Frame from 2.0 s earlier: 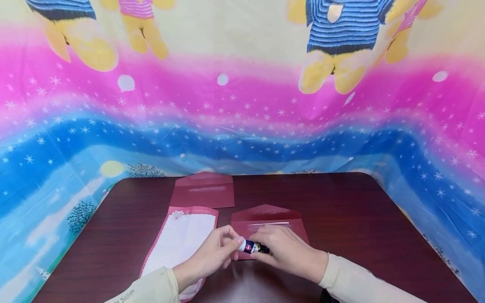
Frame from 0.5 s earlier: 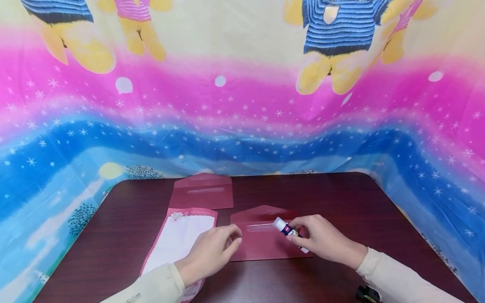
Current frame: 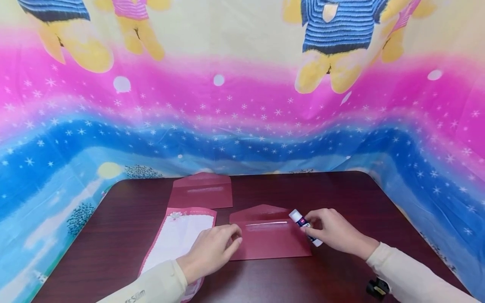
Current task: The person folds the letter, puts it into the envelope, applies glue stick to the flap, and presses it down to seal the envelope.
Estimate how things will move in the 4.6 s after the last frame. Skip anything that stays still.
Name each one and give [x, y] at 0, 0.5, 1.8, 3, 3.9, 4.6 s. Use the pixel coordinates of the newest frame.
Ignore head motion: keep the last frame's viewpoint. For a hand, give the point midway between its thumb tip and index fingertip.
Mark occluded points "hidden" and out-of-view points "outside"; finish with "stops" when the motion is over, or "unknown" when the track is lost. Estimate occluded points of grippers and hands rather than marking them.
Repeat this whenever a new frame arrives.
glue stick: [305, 227] [318, 220] [346, 217] [347, 218] hidden [347, 218]
left hand: [243, 239] [244, 243] [245, 245] [245, 247] [241, 230] [243, 222]
right hand: [305, 228] [316, 221] [348, 219] [349, 217] [326, 206] [295, 218]

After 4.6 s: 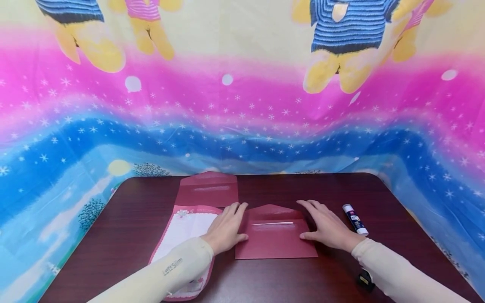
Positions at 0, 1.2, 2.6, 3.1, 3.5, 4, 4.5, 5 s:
left hand: [249, 221] [257, 232] [290, 244] [280, 247] [264, 245] [252, 244] unknown
right hand: [301, 219] [295, 231] [292, 237] [290, 238] [289, 238] [290, 238] [270, 238] [259, 244]

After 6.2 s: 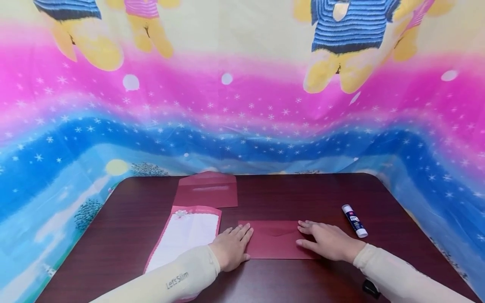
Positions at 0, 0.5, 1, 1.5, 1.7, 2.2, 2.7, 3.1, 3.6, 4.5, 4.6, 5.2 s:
dark red envelope: [277, 239] [273, 237] [271, 236] [271, 236] [271, 236] [270, 237] [270, 237] [270, 237] [270, 237] [270, 237] [270, 236] [274, 224]
right hand: [300, 238] [298, 236] [297, 234] [297, 233] [296, 232] [292, 230] [284, 230] [275, 231] [265, 235] [283, 247] [287, 251] [289, 237]

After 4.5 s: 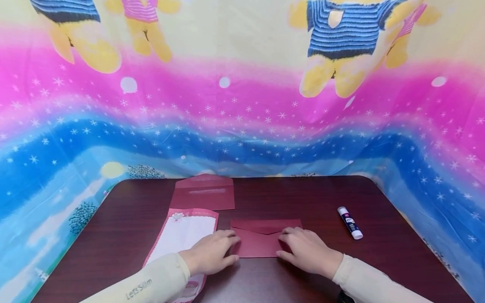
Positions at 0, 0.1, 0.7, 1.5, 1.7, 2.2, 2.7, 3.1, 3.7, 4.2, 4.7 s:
dark red envelope: [267, 238] [267, 238] [271, 226] [271, 206] [268, 202] [266, 195] stops
left hand: [240, 250] [241, 253] [248, 243] [250, 221] [250, 215] [248, 208] [245, 210] [234, 211] [205, 214] [172, 231] [168, 243]
right hand: [280, 248] [283, 252] [286, 239] [284, 217] [281, 213] [279, 206] [276, 208] [268, 213] [253, 229] [248, 246] [250, 248]

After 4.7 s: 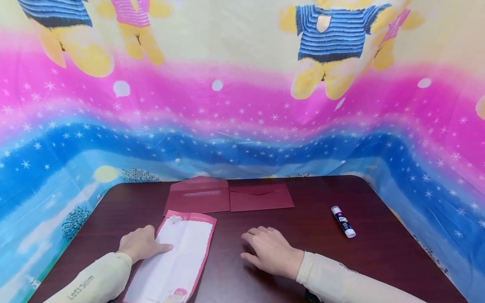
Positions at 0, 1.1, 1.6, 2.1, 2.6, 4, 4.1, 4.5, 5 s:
pink-bordered white letter paper: [175, 256] [211, 243] [229, 231] [238, 228] [240, 227] [252, 261] [252, 262] [252, 269] [244, 237]
left hand: [163, 246] [194, 228] [207, 225] [217, 226] [218, 226] [227, 247] [232, 249] [245, 262] [231, 230]
right hand: [244, 248] [261, 232] [260, 227] [260, 227] [264, 223] [262, 226] [259, 228] [252, 231] [266, 219]

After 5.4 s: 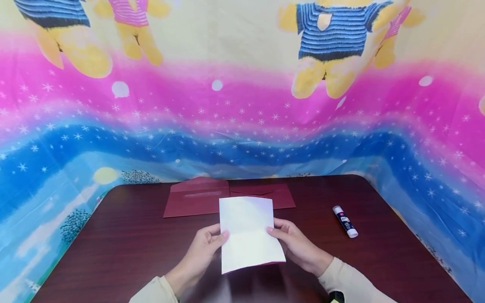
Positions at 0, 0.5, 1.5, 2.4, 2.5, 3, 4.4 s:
pink-bordered white letter paper: [249, 233] [251, 247] [249, 258] [252, 262] [251, 255] [256, 262] [253, 242]
left hand: [234, 231] [235, 238] [237, 248] [250, 257] [249, 253] [248, 254] [189, 213]
right hand: [262, 228] [267, 231] [261, 236] [259, 232] [260, 234] [260, 237] [264, 243]

